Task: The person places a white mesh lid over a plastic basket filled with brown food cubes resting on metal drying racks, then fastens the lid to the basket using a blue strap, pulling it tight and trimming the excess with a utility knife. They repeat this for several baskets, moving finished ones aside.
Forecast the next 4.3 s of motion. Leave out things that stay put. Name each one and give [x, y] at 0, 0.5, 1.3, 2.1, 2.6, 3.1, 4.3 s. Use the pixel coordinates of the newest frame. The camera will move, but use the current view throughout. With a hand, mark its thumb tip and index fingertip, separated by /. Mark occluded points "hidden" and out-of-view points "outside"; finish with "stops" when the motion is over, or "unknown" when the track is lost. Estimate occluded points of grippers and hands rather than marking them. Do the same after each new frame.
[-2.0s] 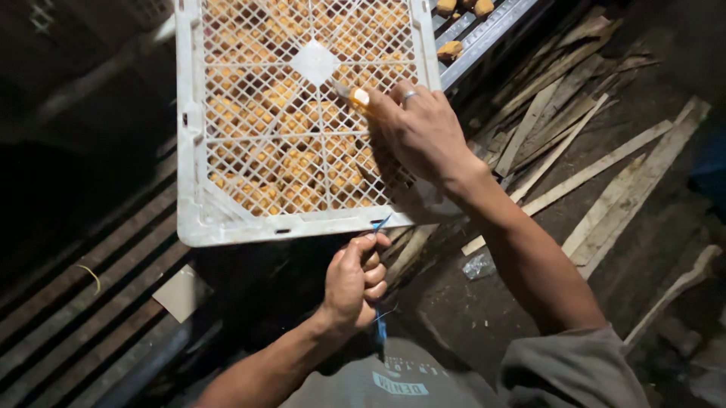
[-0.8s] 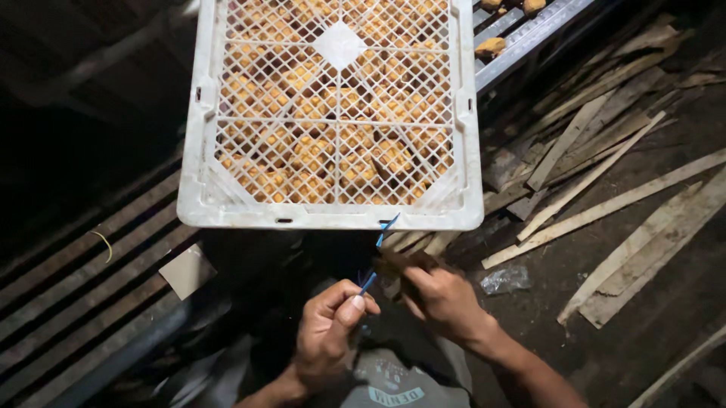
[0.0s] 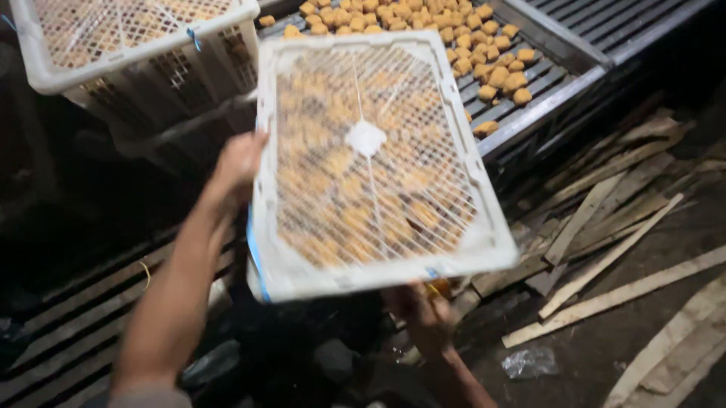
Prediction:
white plastic basket of food cubes with mesh lid: [365, 141] [371, 164] [368, 142] stops
orange utility knife: [438, 290] [550, 152] [449, 144] stops
blue plastic strap: [254, 244] [337, 305] [391, 285] [452, 225] [454, 220] [448, 225] [446, 229]
left hand: [266, 131]/[275, 146] [351, 267]/[351, 288] [405, 299]/[405, 268] [423, 255]/[436, 242] [408, 250]/[433, 237] [409, 241]/[432, 236] [408, 269]/[425, 241]
right hand: [417, 277]/[401, 283] [523, 155]/[519, 153] [403, 300]/[396, 284] [467, 225]/[468, 216] [469, 216]/[473, 216] [465, 226]/[458, 215] [455, 232]/[452, 223]

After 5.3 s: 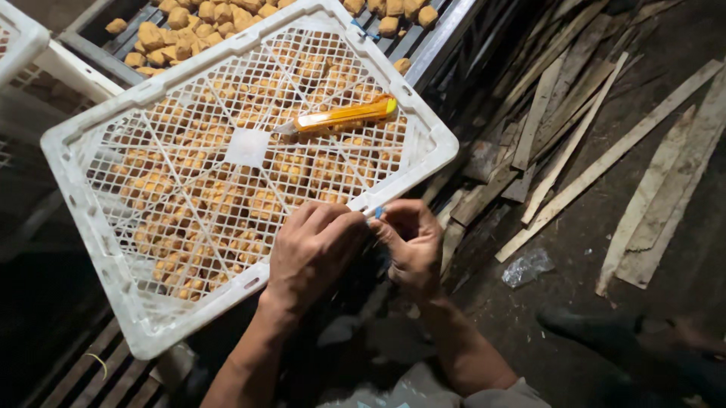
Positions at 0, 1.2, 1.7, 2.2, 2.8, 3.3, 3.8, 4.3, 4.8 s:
blue plastic strap: [378, 213] [362, 223] [368, 231] [369, 219] [370, 203] [369, 214] [383, 247] [398, 285] [385, 270]
left hand: [361, 234]/[360, 218] [349, 224]/[347, 214] [363, 223]/[365, 214] [363, 228]/[363, 214] [370, 223]/[356, 213] [363, 227]/[359, 211] [358, 227]/[354, 216] [380, 246]/[373, 244] [367, 223]/[378, 221]
right hand: [374, 224]/[379, 215] [374, 240]/[371, 231] [383, 236]/[377, 230] [373, 224]/[366, 219] [381, 209]/[383, 197] [383, 213]/[378, 211] [386, 222]/[383, 222] [412, 323]/[405, 320] [393, 337]/[400, 336]

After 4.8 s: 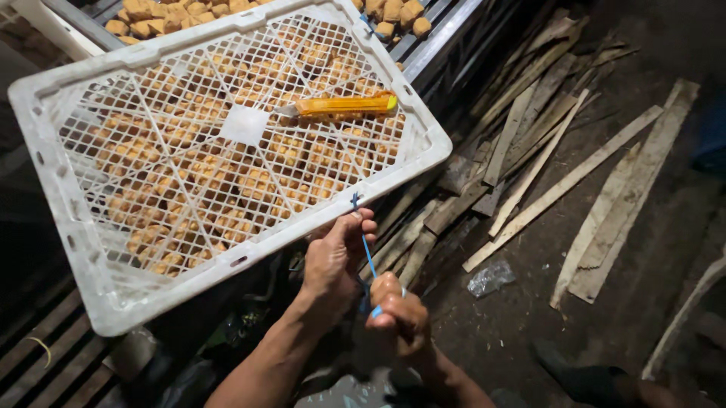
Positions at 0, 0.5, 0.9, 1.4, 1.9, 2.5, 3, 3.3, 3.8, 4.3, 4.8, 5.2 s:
white plastic basket of food cubes with mesh lid: [244, 127] [244, 127] [244, 127] [244, 127] [244, 127] [243, 125] [211, 135] [225, 110] [218, 120] stops
orange utility knife: [339, 107] [339, 107] [357, 111] [375, 218] [370, 216] [343, 248] [379, 121] [375, 54] [330, 130] stops
blue plastic strap: [370, 261] [370, 291] [380, 262] [360, 255] [357, 235] [54, 206] [184, 322] [294, 255] [308, 330] [362, 260] [319, 259] [323, 259]
left hand: [354, 216]/[364, 215] [356, 208]/[369, 213] [353, 202]/[368, 209] [350, 236]/[353, 244] [355, 237]/[362, 248] [75, 198]/[76, 218] [207, 295]/[218, 304] [308, 248]/[321, 250] [318, 333]/[312, 297] [285, 283]/[316, 271] [291, 265]/[312, 257] [300, 270]/[329, 256]
right hand: [377, 323]/[380, 325] [353, 227]/[368, 218] [335, 122]/[332, 105] [381, 222]/[379, 209] [381, 224]/[382, 215] [325, 257]/[318, 259] [356, 125]/[352, 137] [334, 71]/[350, 54] [327, 309]/[309, 297] [356, 268]/[346, 265] [332, 257]/[337, 252] [331, 262]/[329, 254]

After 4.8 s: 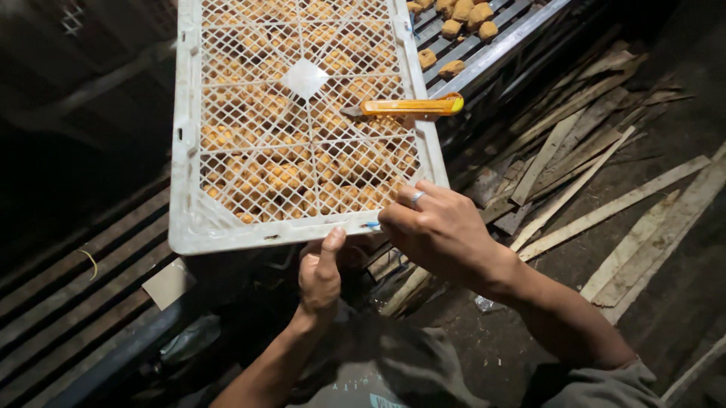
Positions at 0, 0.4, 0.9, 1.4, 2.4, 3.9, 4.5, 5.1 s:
blue plastic strap: [373, 226] [372, 230] [371, 234] [376, 267] [365, 247] [363, 243] [363, 253] [354, 250]
left hand: [336, 232]/[355, 230] [343, 239]/[371, 232] [346, 254]/[352, 247] [364, 252]/[368, 233] [355, 261]/[359, 250] [355, 262]/[355, 243] [352, 267]/[356, 253] [355, 242]/[342, 242]
right hand: [386, 227]/[392, 223] [380, 233]/[380, 226] [382, 243]/[384, 235] [374, 253]/[370, 242] [372, 264]/[366, 262] [360, 273]/[375, 245] [369, 269]/[363, 267] [365, 293]/[359, 287]

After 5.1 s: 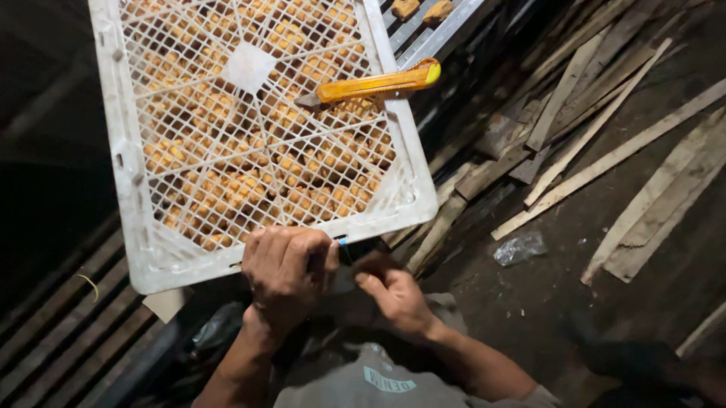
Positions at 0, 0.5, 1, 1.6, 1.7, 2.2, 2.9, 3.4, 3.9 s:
white plastic basket of food cubes with mesh lid: [248, 70] [248, 70] [248, 70] [248, 70] [248, 70] [248, 70] [246, 63] [252, 59] [299, 86]
orange utility knife: [372, 86] [372, 86] [372, 86] [358, 99] [351, 138] [368, 256] [375, 279] [363, 218] [518, 146]
blue plastic strap: [341, 244] [364, 295] [388, 312] [376, 289] [373, 296] [371, 305] [58, 107] [97, 90] [207, 204]
left hand: [335, 244]/[320, 247] [333, 251]/[348, 254] [341, 248]/[352, 256] [356, 230]/[369, 238] [357, 238]/[366, 245] [353, 267]/[358, 276] [119, 111]/[112, 131] [119, 81]/[140, 89] [236, 197]/[249, 195]
right hand: [364, 282]/[357, 276] [404, 386]/[400, 379] [436, 403]/[439, 374] [361, 105]/[366, 98] [373, 156]/[375, 145] [397, 266]/[380, 244] [360, 289]/[347, 277] [339, 218]/[328, 229] [492, 135]/[482, 130]

